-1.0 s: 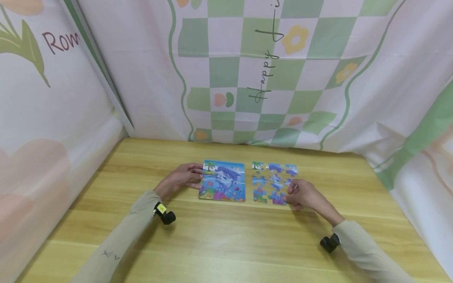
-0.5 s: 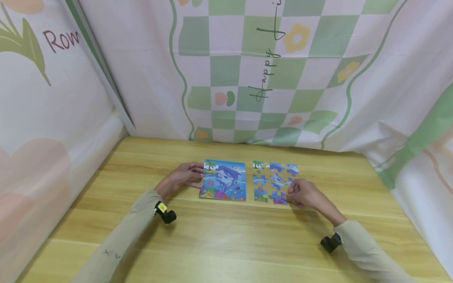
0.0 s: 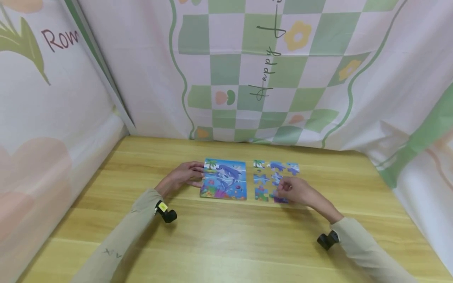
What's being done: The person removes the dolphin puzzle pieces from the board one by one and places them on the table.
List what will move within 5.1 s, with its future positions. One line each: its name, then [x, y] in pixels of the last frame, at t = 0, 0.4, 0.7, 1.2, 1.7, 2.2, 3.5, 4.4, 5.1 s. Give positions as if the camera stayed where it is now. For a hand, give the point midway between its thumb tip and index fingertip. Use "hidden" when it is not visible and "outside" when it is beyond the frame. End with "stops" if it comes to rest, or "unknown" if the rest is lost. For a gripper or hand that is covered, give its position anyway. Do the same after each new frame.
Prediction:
blue corner jigsaw piece: [240, 193] [240, 193] [240, 193] [240, 193] [240, 194] [240, 192] [277, 182] [301, 200] [300, 199]
right hand: [287, 193] [273, 186] [261, 182] [248, 180] [241, 187] [243, 184] [283, 179] [312, 194] [313, 185]

